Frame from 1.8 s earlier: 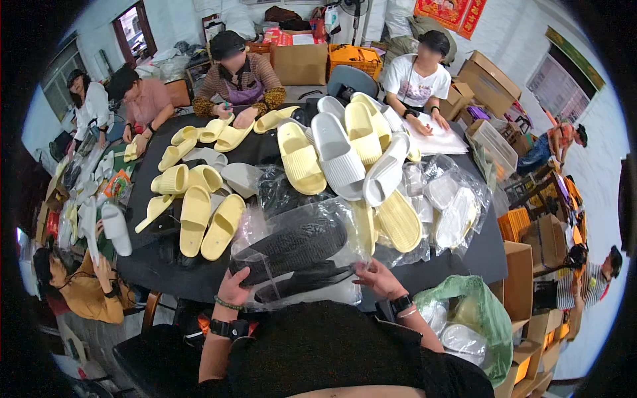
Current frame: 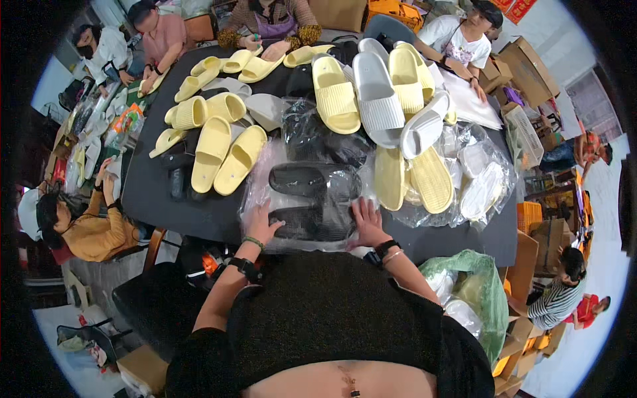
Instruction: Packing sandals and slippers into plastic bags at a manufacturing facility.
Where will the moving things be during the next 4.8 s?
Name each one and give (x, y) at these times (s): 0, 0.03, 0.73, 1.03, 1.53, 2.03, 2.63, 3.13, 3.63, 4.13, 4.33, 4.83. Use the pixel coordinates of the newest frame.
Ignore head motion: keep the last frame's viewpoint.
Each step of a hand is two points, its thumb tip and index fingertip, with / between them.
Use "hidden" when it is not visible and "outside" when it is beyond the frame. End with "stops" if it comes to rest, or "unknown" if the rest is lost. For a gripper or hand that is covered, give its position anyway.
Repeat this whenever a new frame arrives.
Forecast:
yellow slipper: (406, 82) (406, 82) (406, 82) (406, 82) (406, 82) (405, 78) (374, 67) (164, 95) (209, 127) stops
light gray ribbed slipper: (377, 99) (377, 99) (377, 99) (377, 99) (377, 99) (369, 88) (328, 94) (224, 60) (149, 118) (167, 143) (143, 155) (180, 73)
light gray ribbed slipper: (425, 125) (425, 125) (425, 125) (425, 125) (425, 125) (425, 128) (407, 130) (191, 124) (161, 130) (173, 144) (141, 165) (165, 84)
left hand: (280, 223)/(267, 198) (281, 224)/(268, 198) (275, 226)/(270, 203) (283, 211)/(278, 188) (397, 121)/(389, 87) (424, 132)/(410, 87) (365, 96)/(362, 94) (176, 104)/(172, 106) (139, 140)/(143, 139) (149, 150)/(150, 147) (130, 140)/(126, 135) (186, 68)/(194, 50)

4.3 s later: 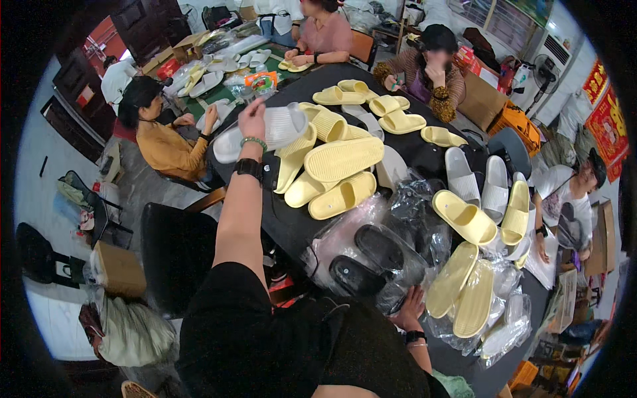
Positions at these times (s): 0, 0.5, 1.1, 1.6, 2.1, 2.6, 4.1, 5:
yellow slipper: (343, 158) (343, 158) (343, 158) (343, 155) (315, 124) (298, 124) stops
light gray ribbed slipper: (267, 127) (353, 94) (436, 136) stops
light gray ribbed slipper: (261, 134) (338, 95) (413, 144) stops
yellow ribbed slipper: (465, 217) (465, 217) (465, 217) (465, 217) (465, 217) (481, 218) (315, 131) (326, 149)
yellow slipper: (516, 212) (516, 212) (516, 212) (516, 212) (516, 212) (516, 212) (332, 103) (353, 121)
yellow slipper: (342, 195) (342, 195) (342, 195) (353, 185) (323, 172) stops
yellow slipper: (308, 188) (308, 188) (308, 188) (310, 185) (292, 159) (275, 166) stops
left hand: (263, 105)/(261, 98) (360, 90)/(377, 80) (397, 185)/(407, 175) (353, 203)/(364, 185) (333, 175)/(338, 163) (463, 233)/(464, 206) (307, 132)/(307, 130) (310, 270)/(312, 266)

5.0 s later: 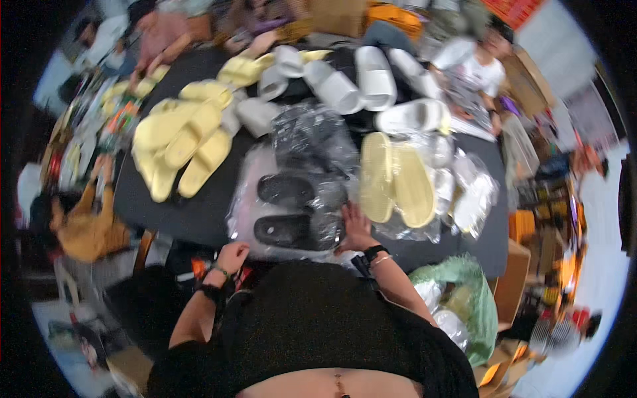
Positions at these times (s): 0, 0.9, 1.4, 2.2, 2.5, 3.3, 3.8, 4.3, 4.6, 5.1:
left hand: (248, 247)/(248, 243) (284, 316)/(284, 322) (280, 347)/(279, 348) (254, 319)/(254, 316) (228, 281)/(224, 280) (216, 267)/(216, 258) (215, 269)/(212, 257) (221, 274)/(209, 254) (220, 277)/(204, 260) (220, 275)/(207, 262)
right hand: (338, 254)/(348, 205) (353, 247)/(360, 197) (356, 247)/(361, 197) (358, 237)/(359, 194) (363, 230)/(363, 187) (352, 246)/(363, 194) (355, 244)/(363, 195) (359, 239)/(365, 194) stops

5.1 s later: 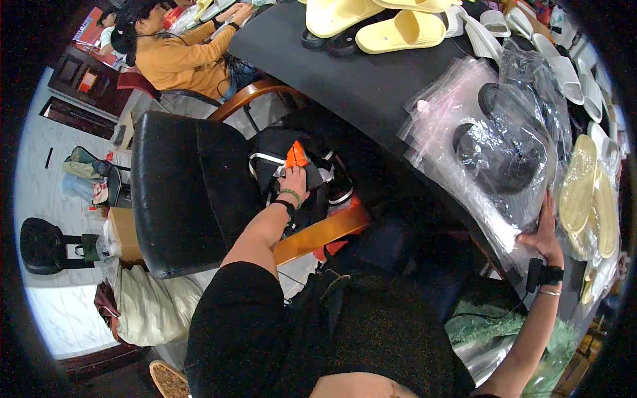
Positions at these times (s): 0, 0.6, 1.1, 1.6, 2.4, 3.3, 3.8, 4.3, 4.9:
left hand: (306, 194)/(300, 169) (300, 201)/(300, 169) (296, 201)/(301, 169) (301, 193)/(322, 183) (305, 187)/(294, 169) (302, 184)/(296, 166) (362, 149)/(351, 138) (507, 213)/(523, 175) (468, 166)/(468, 130)
right hand: (517, 242)/(547, 190) (517, 238)/(547, 191) (516, 239)/(547, 191) (515, 239)/(546, 190) (514, 239)/(546, 189) (515, 239)/(546, 191) (515, 237)/(546, 188) (520, 238)/(552, 189) (499, 246)/(533, 213)

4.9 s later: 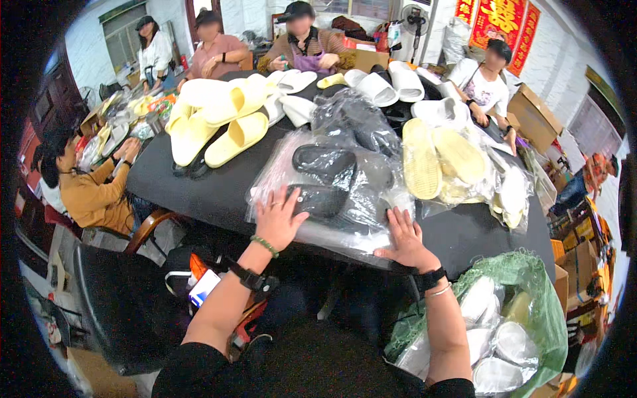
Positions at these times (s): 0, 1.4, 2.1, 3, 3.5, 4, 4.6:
bagged pair of black slippers: (354, 121) (347, 79) (335, 108) stops
left hand: (307, 215)/(296, 190) (299, 227)/(286, 204) (306, 223)/(295, 197) (303, 220)/(290, 198) (295, 211)/(283, 188) (297, 184)/(282, 173) (317, 163)/(302, 162)
right hand: (376, 255)/(392, 212) (375, 104)/(377, 89) (409, 306)/(420, 324) outside (371, 228)/(390, 194) unknown

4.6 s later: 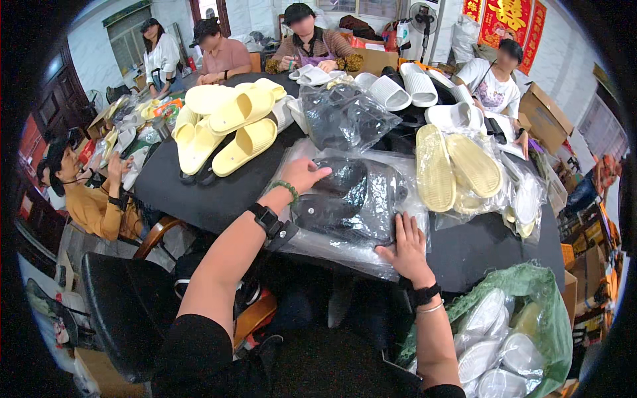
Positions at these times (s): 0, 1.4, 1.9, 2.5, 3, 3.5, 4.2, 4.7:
left hand: (326, 171)/(312, 170) (312, 181)/(320, 187) (304, 168)/(314, 166) (309, 191)/(313, 196) (306, 176)/(315, 178) (301, 159)/(306, 151) (334, 200)/(352, 171) (348, 204)/(360, 173)

